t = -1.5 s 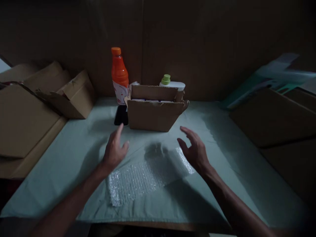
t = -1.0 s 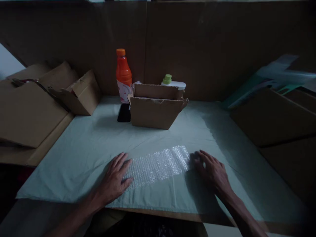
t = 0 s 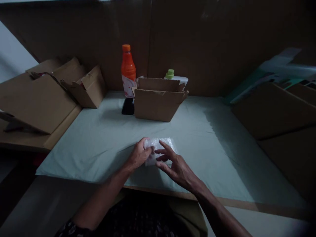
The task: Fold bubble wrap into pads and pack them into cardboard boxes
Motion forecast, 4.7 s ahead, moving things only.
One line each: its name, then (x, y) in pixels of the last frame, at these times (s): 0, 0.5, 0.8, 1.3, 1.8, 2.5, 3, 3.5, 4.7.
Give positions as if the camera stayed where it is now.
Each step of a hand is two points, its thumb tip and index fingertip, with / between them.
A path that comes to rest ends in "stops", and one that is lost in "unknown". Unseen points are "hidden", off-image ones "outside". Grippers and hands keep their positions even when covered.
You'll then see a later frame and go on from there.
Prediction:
cardboard box with purple-white packs: (158, 101) (158, 101) (158, 101) (158, 101) (158, 101) (158, 101) (158, 101) (158, 101) (146, 115)
bubble wrap sheet: (158, 150) (152, 150) (158, 149) (156, 149) (154, 146) (169, 69) (163, 82) (158, 90) (147, 109)
left hand: (153, 146)/(152, 140) (140, 146)/(140, 135) (157, 160)/(159, 147) (157, 157)/(154, 141) (142, 147)/(142, 138) (146, 75)/(149, 75) unknown
right hand: (160, 160)/(159, 141) (165, 154)/(160, 149) (166, 153)/(162, 149) (162, 144)/(168, 147) (171, 142)/(178, 145) (185, 75)/(189, 79) unknown

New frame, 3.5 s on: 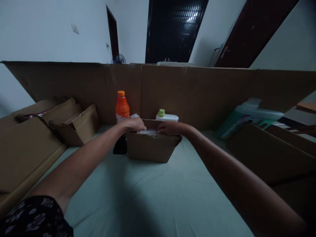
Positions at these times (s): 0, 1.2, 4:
cardboard box with purple-white packs: (152, 145) (138, 163) hidden
bubble wrap sheet: (149, 132) (138, 157) hidden
left hand: (148, 122)/(148, 124) (116, 171)/(108, 150) (122, 166)/(118, 150)
right hand: (159, 130)/(159, 132) (161, 177)/(166, 150) (157, 209)/(153, 191)

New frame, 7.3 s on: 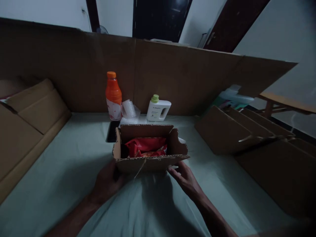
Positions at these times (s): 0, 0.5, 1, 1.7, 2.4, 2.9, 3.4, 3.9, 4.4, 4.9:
cardboard box with red snack bag: (148, 151) (145, 142) (147, 138) stops
bubble wrap sheet: (181, 142) (175, 150) (174, 156) (168, 182) (142, 189) (149, 185) (155, 181) (154, 185) (148, 187) (145, 204)
left hand: (121, 172)/(121, 165) (118, 163)/(119, 150) (119, 167)/(116, 149) (122, 173)/(124, 166) (125, 189)/(132, 171) (122, 179)/(126, 164) (140, 188)/(146, 176) (124, 190)/(125, 178) (123, 189)/(125, 182) (132, 176)/(140, 163)
right hand: (168, 167)/(167, 162) (162, 155)/(163, 152) (175, 163)/(172, 156) (162, 206)/(160, 188) (156, 182)/(153, 184) (181, 182)/(180, 182) (162, 186)/(156, 175) (190, 184)/(184, 175) (174, 182)/(169, 178) outside/(161, 228)

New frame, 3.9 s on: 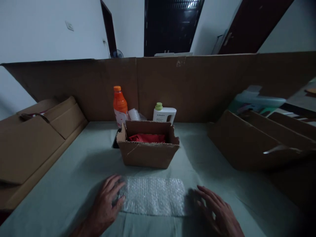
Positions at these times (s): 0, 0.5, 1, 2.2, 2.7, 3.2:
bubble wrap sheet: (154, 196) (147, 200) (140, 215) (140, 202) (141, 211) (143, 210)
left hand: (123, 197)/(125, 185) (123, 196)/(125, 189) (132, 184)/(140, 170) (127, 232)/(130, 204) outside/(134, 231) outside/(136, 224)
right hand: (197, 202)/(191, 191) (178, 198)/(172, 191) outside outside/(143, 233) (149, 236)/(142, 227) (149, 235)/(144, 230)

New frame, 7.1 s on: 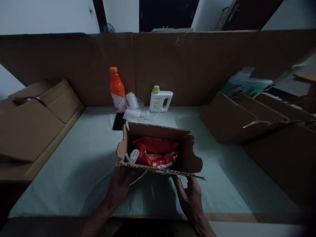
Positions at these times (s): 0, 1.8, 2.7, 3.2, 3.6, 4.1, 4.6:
cardboard box with red snack bag: (158, 153) (296, 173) hidden hidden hidden hidden hidden
cardboard box with white product carton: (27, 132) (27, 132) (11, 129) (32, 146) (119, 165) (130, 161) (143, 155)
left hand: (133, 170)/(131, 162) (227, 223)/(231, 208) outside outside (67, 199)/(47, 181) (107, 182)/(105, 165) (116, 176)/(117, 164)
right hand: (177, 175)/(178, 172) (256, 223)/(250, 211) unknown

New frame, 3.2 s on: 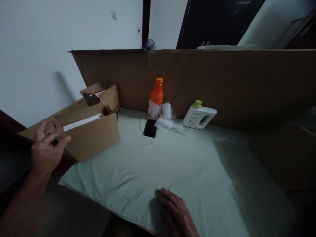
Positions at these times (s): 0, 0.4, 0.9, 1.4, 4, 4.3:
cardboard box with white product carton: (88, 134) (153, 175) (162, 173) (174, 170) (182, 144) (181, 141)
curled bubble wrap sheet: (167, 111) (167, 111) (167, 111) (167, 111) (170, 112) (206, 122)
left hand: (72, 134)/(68, 136) (114, 193)/(105, 170) (140, 189)/(138, 170) (146, 185)/(147, 173) (157, 158)/(154, 142) (156, 156)/(154, 143)
right hand: (166, 207)/(159, 200) (175, 208)/(176, 192) (184, 204)/(185, 205) (236, 212)/(224, 174) (176, 108)/(176, 108) (207, 130)/(207, 133)

